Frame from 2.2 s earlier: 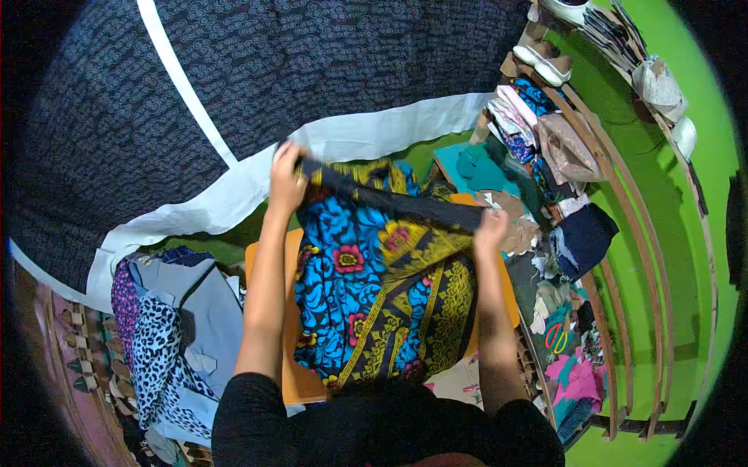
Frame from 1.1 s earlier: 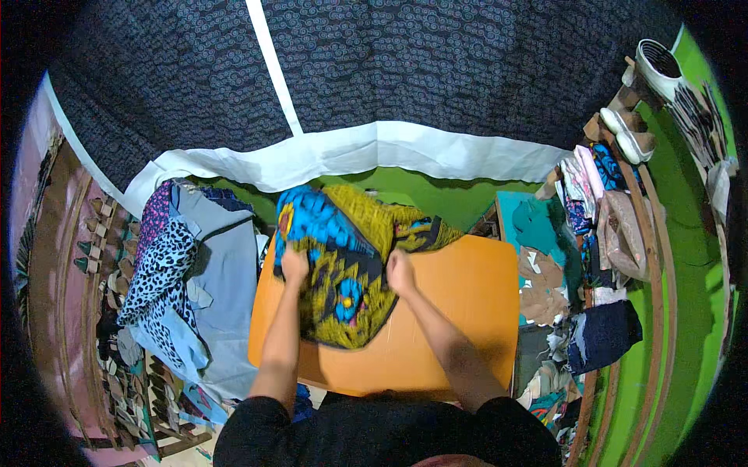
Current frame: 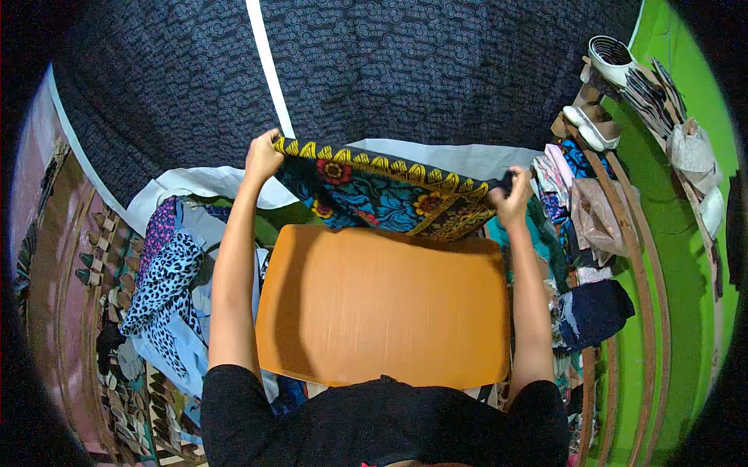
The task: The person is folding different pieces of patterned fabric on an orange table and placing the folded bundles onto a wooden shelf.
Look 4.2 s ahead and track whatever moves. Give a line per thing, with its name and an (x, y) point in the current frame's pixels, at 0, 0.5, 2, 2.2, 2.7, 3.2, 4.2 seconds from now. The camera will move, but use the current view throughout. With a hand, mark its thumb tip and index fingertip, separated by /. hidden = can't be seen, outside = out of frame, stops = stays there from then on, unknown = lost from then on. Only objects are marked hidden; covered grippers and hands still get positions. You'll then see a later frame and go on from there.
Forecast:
blue and gold floral batik fabric: (392, 193) (388, 171) (404, 101) (393, 130) (381, 264) (372, 342) (377, 446)
left hand: (279, 146)/(278, 142) (308, 103)/(333, 107) (277, 30)/(268, 16) (251, 145)/(257, 132) (270, 263)/(281, 259) (273, 352)/(263, 345) outside/(289, 466)
right hand: (493, 184)/(509, 170) (482, 132)/(485, 125) (558, 92)/(562, 85) (530, 194)/(527, 170) (483, 269)/(482, 253) (493, 376)/(493, 364) outside

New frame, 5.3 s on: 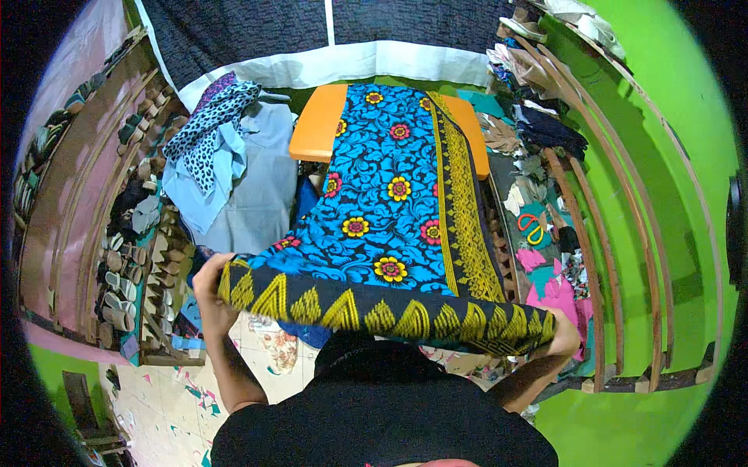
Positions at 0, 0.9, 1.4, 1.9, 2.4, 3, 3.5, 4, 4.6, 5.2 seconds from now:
blue and gold floral batik fabric: (392, 228) (385, 84) (398, 94) (396, 122) (396, 122) (387, 111) (382, 132) (389, 116) (388, 137) (381, 136)
left hand: (245, 279)/(234, 259) (303, 72)/(299, 64) (334, 32)/(335, 34) (355, 135)/(340, 130) (347, 153)/(336, 160) (313, 122)/(314, 124) (319, 175)/(301, 164) (297, 136)/(297, 136) (307, 168)/(311, 172) (314, 170)/(313, 171)
right hand: (527, 359)/(524, 313) (534, 117)/(526, 109) (458, 53)/(472, 49) (448, 138)/(460, 130) (459, 160)/(475, 166) (480, 144)/(485, 149) (448, 188)/(451, 193) (473, 167)/(478, 167) (475, 200)/(475, 205) (441, 196)/(440, 197)

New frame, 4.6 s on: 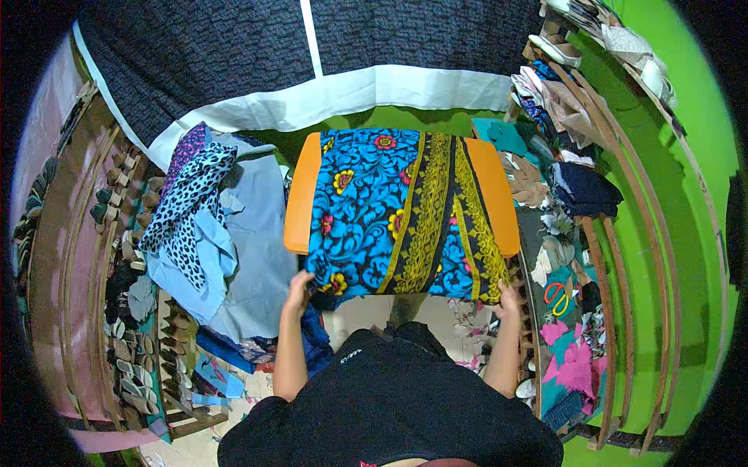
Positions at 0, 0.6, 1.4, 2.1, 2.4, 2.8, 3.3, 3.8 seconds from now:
blue and gold floral batik fabric: (403, 216) (394, 218) (397, 293) (411, 189) (410, 173) (402, 178) (401, 177) (393, 179)
left hand: (310, 273)/(314, 273) (319, 282)/(317, 277) (213, 312)/(213, 282) (266, 135)/(279, 131) (321, 91)/(320, 96) (366, 166)/(356, 154) (358, 193)/(347, 185) (322, 239)/(298, 243)
right hand: (502, 280)/(500, 280) (465, 278)/(463, 278) (587, 317)/(597, 305) (553, 179)/(553, 182) (498, 115)/(494, 120) (437, 166)/(449, 155) (390, 202)/(390, 209) (426, 190)/(439, 181)

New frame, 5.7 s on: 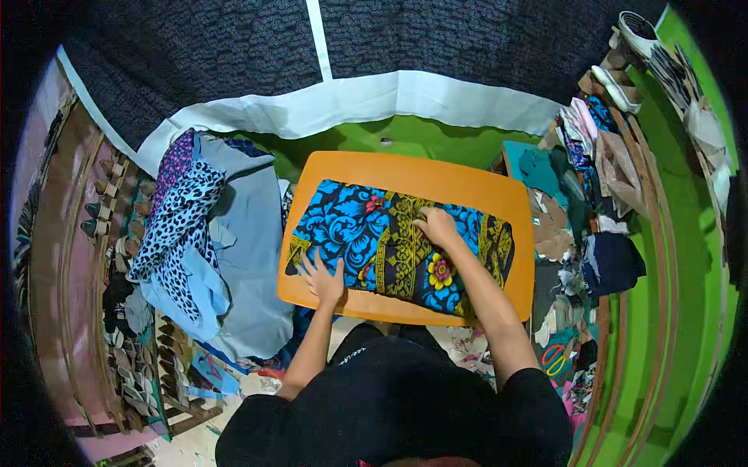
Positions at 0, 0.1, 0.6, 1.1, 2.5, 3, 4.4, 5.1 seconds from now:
blue and gold floral batik fabric: (400, 248) (403, 243) (404, 232) (413, 223) (433, 243) (434, 243) (431, 249) (478, 255)
left hand: (344, 261)/(319, 247) (341, 259)/(313, 247) (338, 251)/(339, 252) (410, 271)/(406, 247) (365, 229)/(362, 234) (395, 260)/(388, 246) (399, 274)/(391, 253) (472, 297)/(480, 271)
right hand: (417, 223)/(425, 213) (415, 212)/(420, 200) (381, 252)/(390, 224) (427, 242)/(417, 237) (485, 237)/(492, 227) (465, 234)/(473, 220) (405, 265)/(425, 240) (491, 255)/(500, 254)

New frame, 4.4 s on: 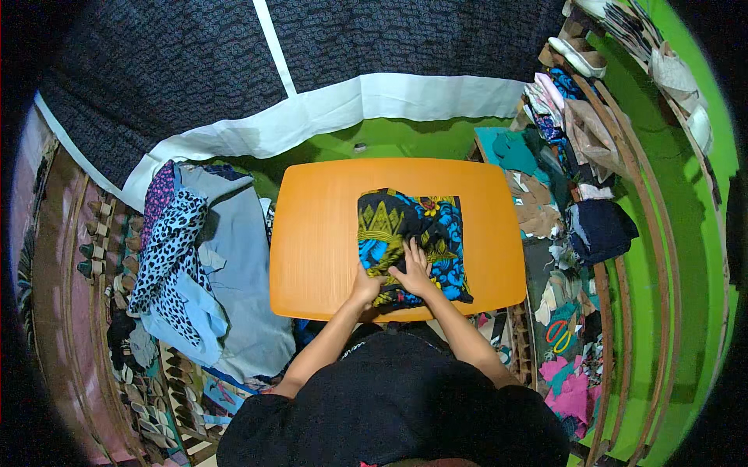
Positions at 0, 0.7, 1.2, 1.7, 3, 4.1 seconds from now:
blue and gold floral batik fabric: (411, 248) (458, 245) (446, 259) (580, 257) (613, 222) (603, 223)
left hand: (385, 276)/(374, 257) (460, 288)/(463, 261) (433, 264)/(437, 263) (567, 245)/(565, 247) (609, 222)/(611, 202) (456, 243)/(450, 232)
right hand: (390, 267)/(406, 240) (474, 244)/(484, 241) (470, 264)/(460, 269) (595, 278)/(588, 268) (621, 218)/(631, 217) (573, 219)/(580, 214)

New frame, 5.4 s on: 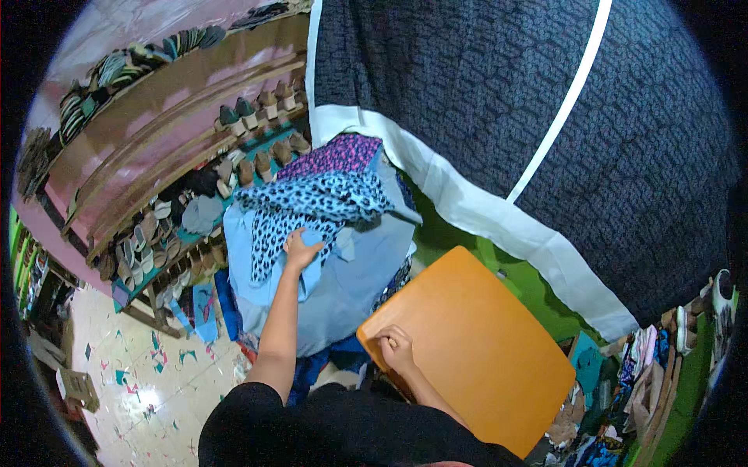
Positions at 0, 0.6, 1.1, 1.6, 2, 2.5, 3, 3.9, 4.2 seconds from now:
light blue leopard-print fabric: (298, 216) (298, 222) (304, 225) (324, 284) (415, 273) (461, 339) (498, 362) (505, 374) (516, 390)
left hand: (321, 248)/(300, 234) (309, 252)/(300, 244) (318, 259)/(314, 251) (378, 347)/(383, 343) (418, 396)/(435, 394) (438, 400)/(446, 391) (451, 357)/(447, 322) (512, 391)/(509, 382) (521, 397)/(518, 398)
right hand: (385, 337)/(381, 337) (384, 291)/(384, 287) (373, 299)/(373, 295) (374, 269)/(359, 276) (461, 382)/(447, 378) (480, 375)/(473, 370) (534, 413)/(530, 410) (547, 400)/(551, 408) (560, 405)/(568, 402)

